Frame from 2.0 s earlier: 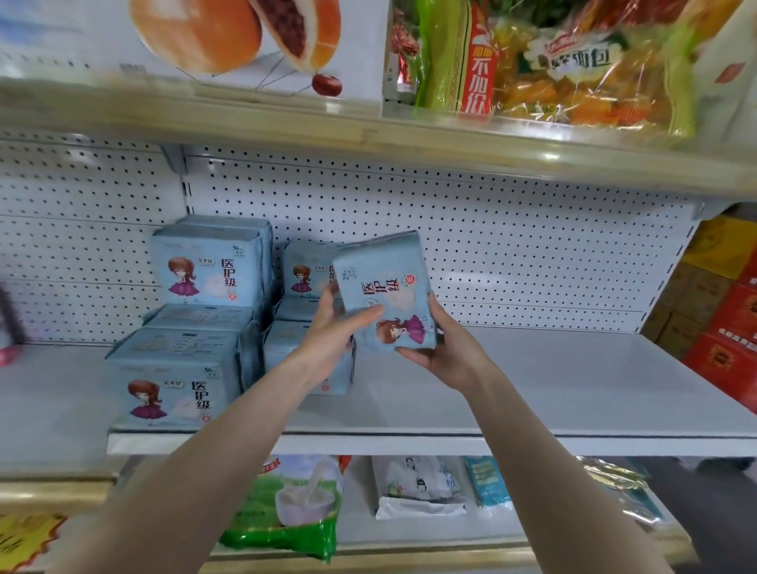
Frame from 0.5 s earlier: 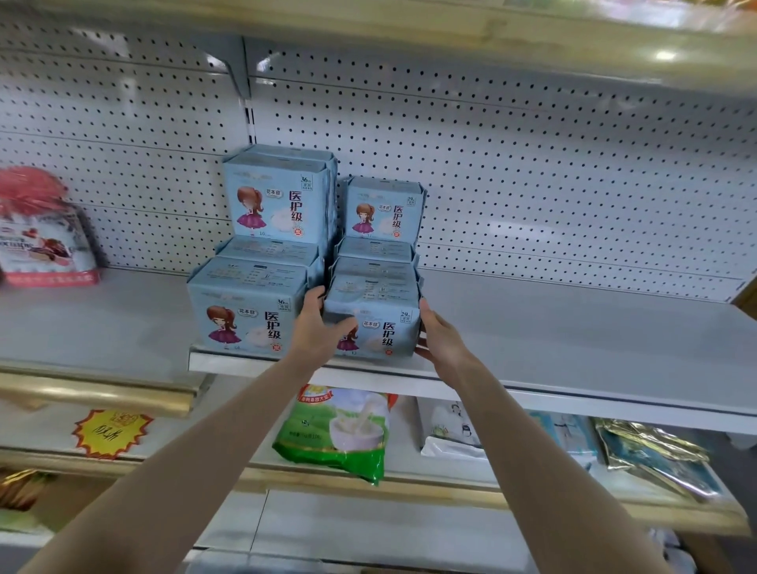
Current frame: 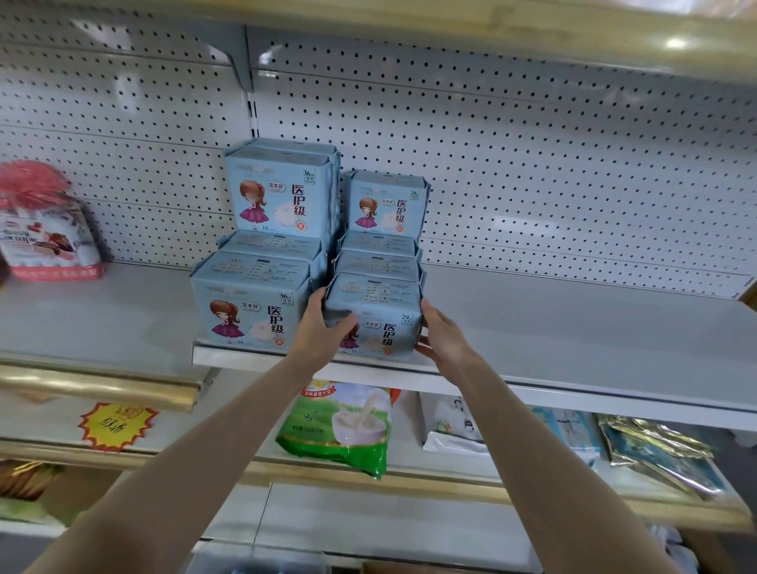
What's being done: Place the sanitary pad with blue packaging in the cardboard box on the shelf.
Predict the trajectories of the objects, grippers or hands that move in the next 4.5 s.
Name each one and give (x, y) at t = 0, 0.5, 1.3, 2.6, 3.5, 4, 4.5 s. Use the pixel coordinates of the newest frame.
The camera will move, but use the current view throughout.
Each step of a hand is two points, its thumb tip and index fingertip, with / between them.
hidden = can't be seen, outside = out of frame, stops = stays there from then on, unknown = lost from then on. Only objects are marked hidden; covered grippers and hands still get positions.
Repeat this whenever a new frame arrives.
left hand: (355, 313)/(326, 289) (358, 316)/(335, 294) (355, 316)/(331, 295) outside outside outside outside
right hand: (422, 298)/(407, 305) (422, 299)/(411, 303) (420, 298)/(426, 297) outside outside outside outside

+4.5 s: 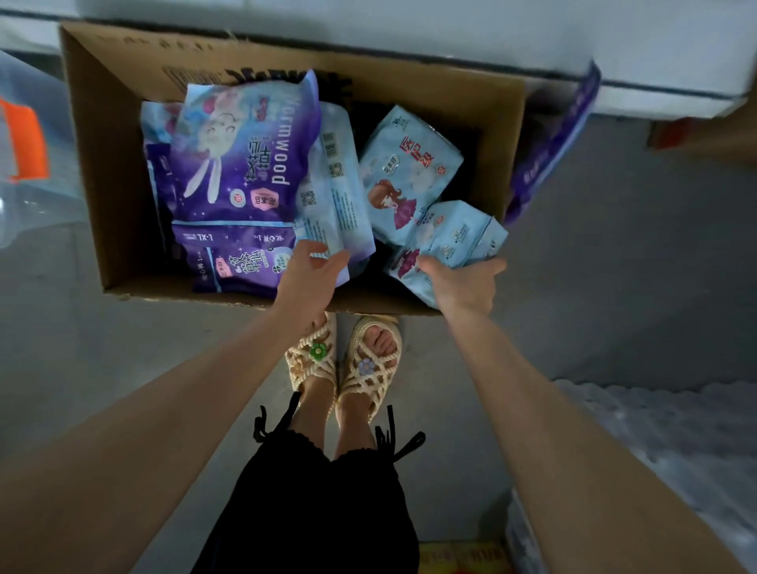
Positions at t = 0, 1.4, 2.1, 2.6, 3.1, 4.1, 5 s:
large blue sanitary pad pack: (452, 244) (386, 193) hidden hidden hidden hidden hidden
left hand: (347, 247)/(330, 249) (364, 151)/(362, 157) unknown
right hand: (420, 252)/(473, 254) (425, 215)/(425, 215) unknown

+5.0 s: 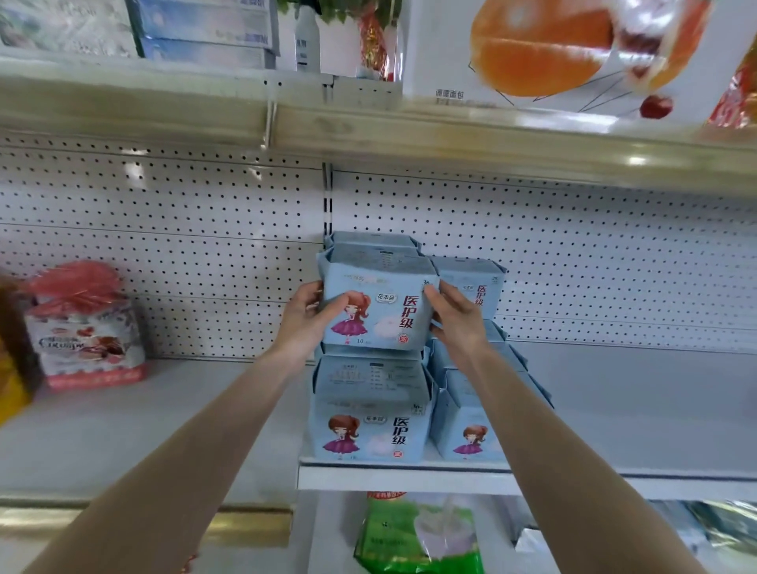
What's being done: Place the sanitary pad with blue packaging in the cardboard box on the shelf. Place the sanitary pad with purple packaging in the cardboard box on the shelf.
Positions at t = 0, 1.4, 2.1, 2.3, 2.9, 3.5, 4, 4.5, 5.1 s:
large blue sanitary pad pack: (376, 302) (324, 311) stops
left hand: (345, 294)/(332, 285) (443, 297)/(409, 264) outside outside outside outside outside outside outside
right hand: (424, 287)/(429, 278) (549, 297)/(545, 294) outside outside outside outside outside outside outside

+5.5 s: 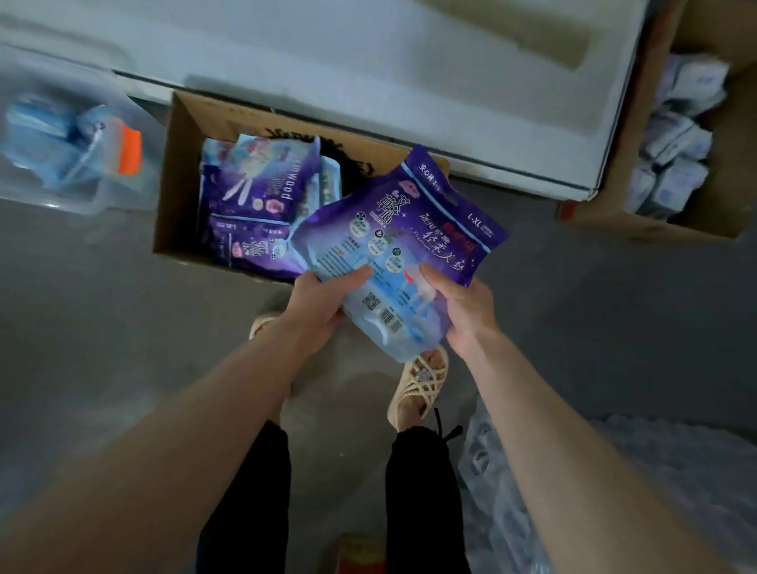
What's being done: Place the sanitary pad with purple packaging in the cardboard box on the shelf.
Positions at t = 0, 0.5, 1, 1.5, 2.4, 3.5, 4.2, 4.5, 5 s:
purple rabbit sanitary pad pouch: (399, 252) (299, 217) (296, 197) (300, 212) (208, 124) hidden hidden hidden hidden
purple rabbit sanitary pad pouch: (265, 180) (265, 180) (241, 166) (247, 177) (108, 85) hidden hidden hidden hidden
left hand: (370, 276)/(367, 272) (231, 223)/(221, 228) (231, 167)/(197, 184) (224, 188)/(215, 195) outside/(18, 54) unknown
right hand: (413, 272)/(421, 266) (304, 232)/(315, 222) (306, 207)/(313, 200) (307, 219)/(313, 213) (209, 124)/(221, 125) unknown

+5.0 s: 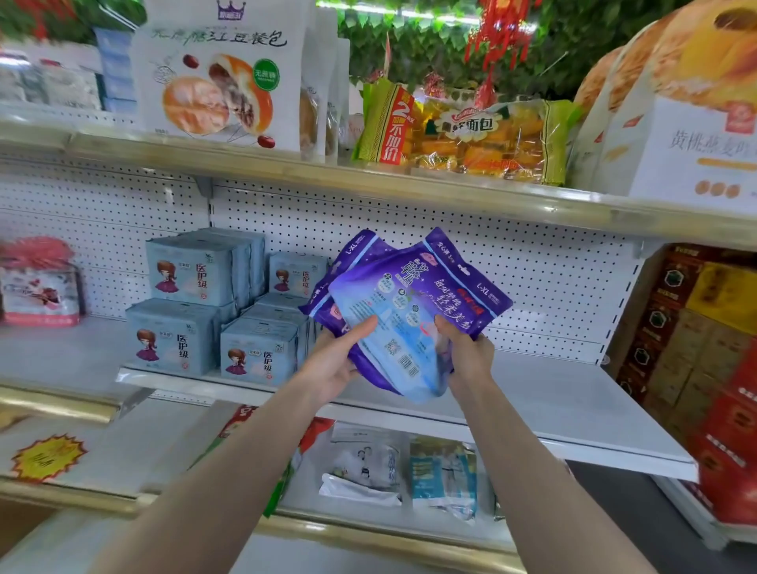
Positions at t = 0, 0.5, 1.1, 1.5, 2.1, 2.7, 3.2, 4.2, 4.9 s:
purple rabbit sanitary pad pouch: (416, 311) (449, 314) (465, 307) (406, 295) (386, 312) (343, 301) (351, 295) (375, 296) (371, 301)
purple rabbit sanitary pad pouch: (343, 278) (353, 327) (340, 323) (362, 318) (355, 312) (299, 298) (307, 281) hidden hidden
left hand: (379, 325)/(375, 314) (362, 335)/(353, 316) (336, 320)/(322, 306) (370, 313)/(361, 301) (364, 301)/(362, 296) (326, 288)/(327, 278) (327, 283)/(325, 274) (354, 299)/(346, 289) (357, 310)/(336, 291)
right hand: (434, 320)/(444, 324) (464, 318)/(475, 318) (474, 312)/(481, 312) (409, 312)/(418, 300) (397, 296)/(374, 308) (347, 279)/(377, 275) (368, 303)/(383, 302) (387, 302)/(398, 295) (382, 310)/(393, 299)

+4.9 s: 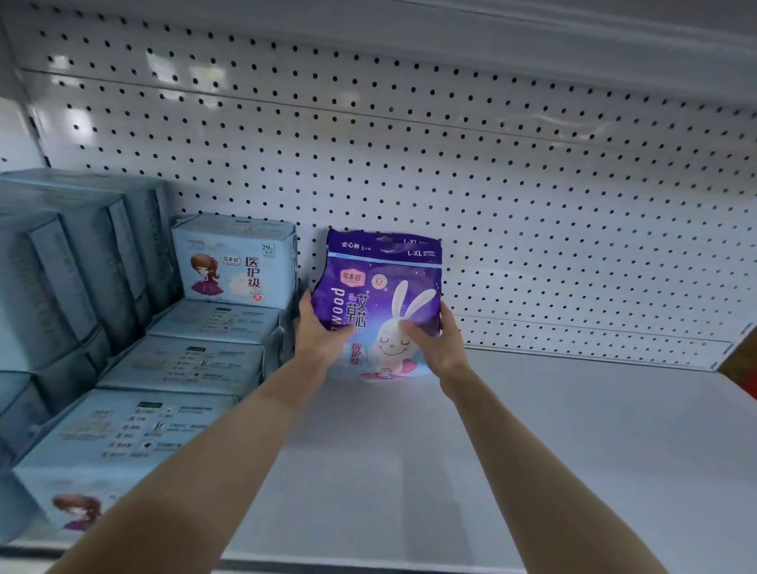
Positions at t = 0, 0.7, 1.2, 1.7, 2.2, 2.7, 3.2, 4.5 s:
purple rabbit sanitary pad pouch: (381, 307) (376, 299) (378, 297) (379, 294) (376, 287) (376, 287) hidden hidden
left hand: (357, 327)/(314, 290) (349, 318)/(317, 295) (351, 323)/(317, 298) (354, 329)/(316, 302) (372, 343)/(338, 310) outside/(373, 527) outside outside
right hand: (402, 324)/(419, 300) (400, 319)/(418, 303) (405, 324)/(423, 305) (410, 326)/(442, 305) (435, 336)/(452, 318) outside/(527, 568) outside outside

